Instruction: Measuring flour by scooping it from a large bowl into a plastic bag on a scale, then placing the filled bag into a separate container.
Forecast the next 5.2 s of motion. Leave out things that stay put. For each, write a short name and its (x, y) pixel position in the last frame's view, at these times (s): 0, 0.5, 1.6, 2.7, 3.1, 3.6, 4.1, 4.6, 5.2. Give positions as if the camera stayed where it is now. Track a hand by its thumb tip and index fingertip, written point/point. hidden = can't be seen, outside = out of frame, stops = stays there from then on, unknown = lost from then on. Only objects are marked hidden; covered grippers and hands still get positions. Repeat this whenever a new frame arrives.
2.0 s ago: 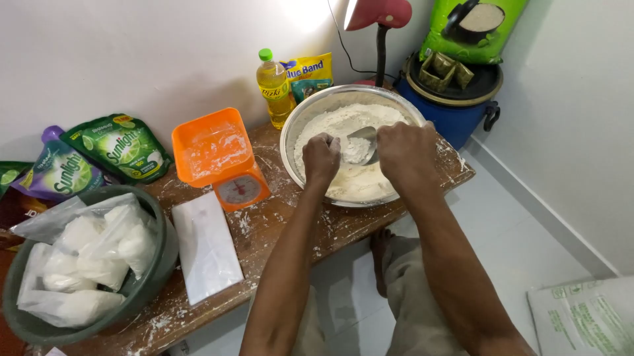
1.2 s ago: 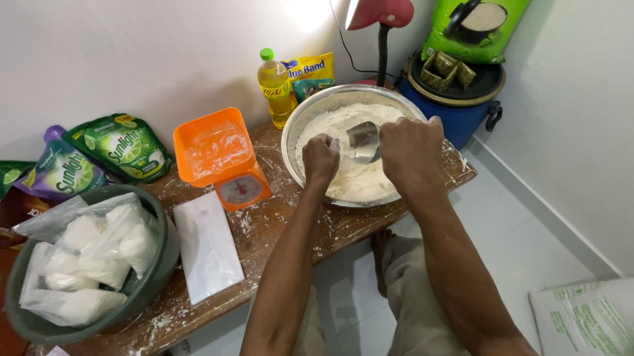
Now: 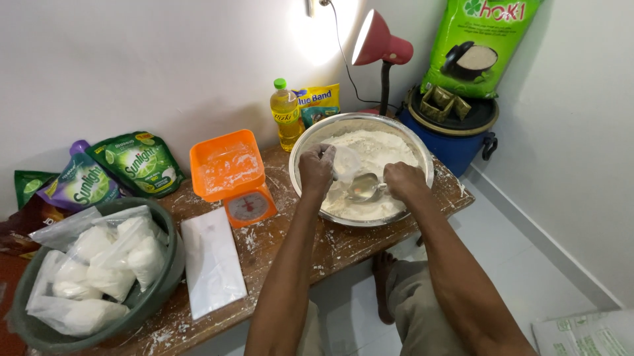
clear plastic bag of flour: (344, 166) (346, 169) (348, 167) (334, 143) (303, 136) (239, 128) (221, 143) (226, 156) (218, 159)
left hand: (333, 148)/(336, 150) (338, 149)/(340, 149) (341, 148)/(340, 148) (319, 118)/(317, 118) (285, 106)/(284, 106) (210, 98)/(212, 98) (195, 118)/(198, 117) (200, 133)/(202, 133) (180, 129)/(201, 149)
right hand: (389, 183)/(386, 183) (390, 177)/(391, 178) (359, 158)/(362, 164) (351, 132)/(351, 133) (318, 116)/(318, 116) (268, 116)/(258, 108) (246, 129)/(239, 126) (250, 142)/(245, 142) (223, 134)/(240, 157)

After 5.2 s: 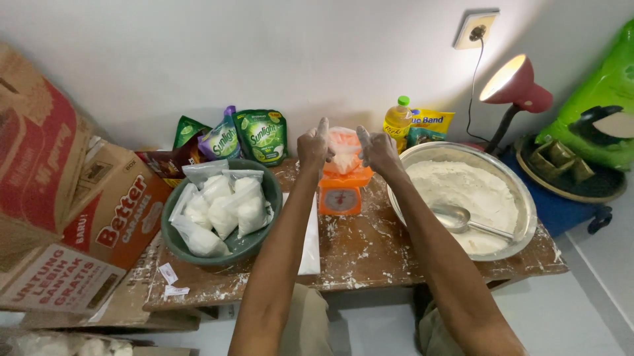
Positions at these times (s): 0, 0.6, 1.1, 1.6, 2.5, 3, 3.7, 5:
clear plastic bag of flour: (343, 150) (346, 151) (346, 151) (346, 151) (346, 149) (349, 143) (396, 145) (432, 189)
left hand: (326, 118)/(332, 138) (298, 151)/(307, 157) (287, 171)/(298, 175) (295, 170)/(300, 175) (337, 133)/(328, 134) (338, 128)/(339, 132) (381, 128)/(383, 131) (430, 168)/(430, 178)
right hand: (354, 131)/(358, 154) (381, 161)/(387, 178) (400, 171)/(398, 193) (390, 164)/(387, 186) (365, 132)/(364, 152) (361, 132)/(358, 147) (416, 129)/(408, 143) (448, 183)/(451, 179)

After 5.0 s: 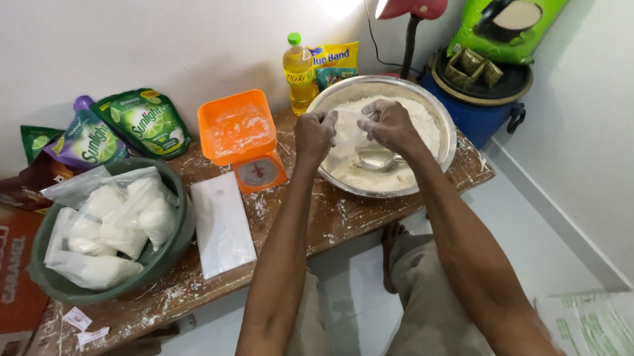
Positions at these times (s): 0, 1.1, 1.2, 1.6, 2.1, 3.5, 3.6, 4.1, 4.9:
metal scoop: (377, 158) (368, 153) (364, 152) (371, 146) (413, 129) (388, 141) (387, 140) (402, 130) (383, 155)
clear plastic bag of flour: (345, 135) (345, 133) (345, 133) (346, 131) (359, 138) (369, 150) (369, 150) (368, 147) (354, 133)
left hand: (335, 112)/(338, 123) (334, 114)/(336, 124) (334, 113)/(336, 124) (332, 112)/(337, 123) (347, 119)/(350, 130) (366, 136)/(367, 142) (366, 136)/(366, 142) (359, 131)/(362, 137) (346, 109)/(347, 113)
right hand: (357, 123)/(361, 118) (390, 154)/(390, 158) (384, 156)/(385, 158) (397, 159)/(395, 158) (431, 141)/(438, 139) (415, 141)/(412, 151) (418, 142)/(412, 152) (439, 134)/(430, 148) (405, 156)/(407, 155)

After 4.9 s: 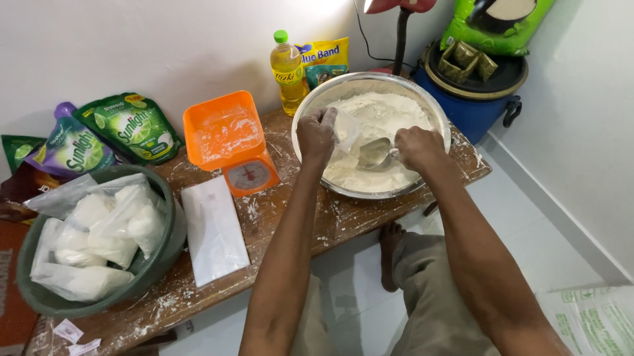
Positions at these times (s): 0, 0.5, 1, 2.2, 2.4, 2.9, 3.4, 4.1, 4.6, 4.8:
metal scoop: (376, 154) (377, 156) (373, 154) (362, 161) stops
clear plastic bag of flour: (345, 133) (349, 133) (352, 136) (351, 131) (351, 125) (332, 110) (297, 105) (254, 98) (240, 87) (217, 88)
left hand: (335, 109)/(337, 113) (340, 108)/(342, 113) (345, 109)/(346, 111) (339, 107)/(342, 114) (337, 100)/(341, 107) (313, 81)/(317, 89) (272, 71)/(277, 80) (219, 67)/(227, 76) (199, 50)/(208, 57) (172, 48)/(185, 57)
right hand: (399, 155)/(401, 153) (401, 154)/(402, 152) (396, 144)/(398, 147) (364, 117)/(363, 132) (363, 109)/(362, 127) (344, 92)/(345, 110) (306, 80)/(311, 95) (257, 66)/(263, 81) (241, 49)/(250, 69) (218, 49)/(226, 70)

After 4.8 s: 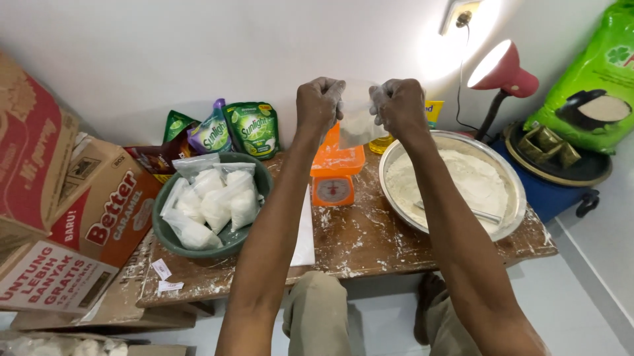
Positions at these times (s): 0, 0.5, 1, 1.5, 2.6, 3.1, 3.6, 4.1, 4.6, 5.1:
clear plastic bag of flour: (357, 116) (334, 131) (334, 136) (335, 138) (334, 134) (334, 134) (334, 134) (334, 134) (336, 133) (344, 119)
left hand: (341, 83)/(345, 90) (322, 107)/(325, 115) (327, 114)/(322, 125) (328, 127)/(323, 128) (294, 116)/(304, 137) (278, 148)/(292, 157) (286, 148)/(297, 162) (321, 119)/(312, 127) (326, 121)/(328, 129) (332, 105)/(336, 109)
right hand: (371, 90)/(370, 105) (351, 116)/(348, 125) (347, 124)/(348, 135) (350, 129)/(347, 141) (371, 121)/(367, 141) (387, 147)/(384, 164) (383, 145)/(381, 154) (365, 125)/(362, 136) (350, 124)/(346, 133) (358, 116)/(354, 118)

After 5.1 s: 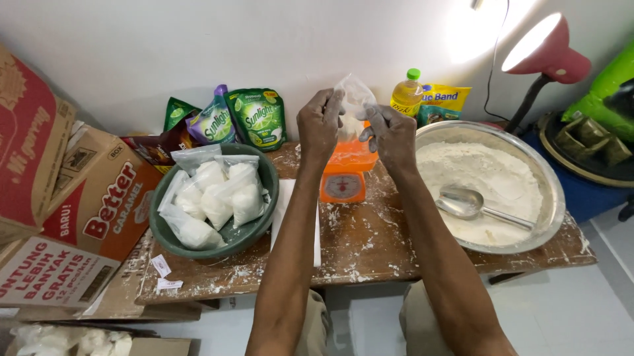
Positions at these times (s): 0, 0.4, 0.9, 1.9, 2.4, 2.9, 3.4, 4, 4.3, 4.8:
metal scoop: (465, 203) (465, 203) (465, 203) (465, 203) (461, 201) (450, 209) (436, 197) (501, 194) (511, 192) (479, 191)
clear plastic bag of flour: (353, 109) (400, 114) (452, 163) (454, 178) (443, 174) (440, 173) (441, 172) (443, 180) (447, 188) (450, 195)
left hand: (339, 93)/(344, 98) (387, 92)/(391, 96) (435, 143)/(425, 129) (452, 151)/(449, 155) (439, 147)/(440, 152) (440, 146)/(438, 152) (440, 146)/(439, 153) (440, 158)/(440, 164) (446, 166)/(445, 169) (454, 177)/(451, 179)
right hand: (369, 106)/(365, 108) (423, 108)/(416, 107) (482, 142)/(472, 147) (486, 186)/(479, 182) (491, 211)/(488, 213) (473, 223)/(471, 224) (461, 215)/(463, 211) (522, 221)/(526, 221) (530, 210)/(533, 210) (509, 200)/(509, 210)

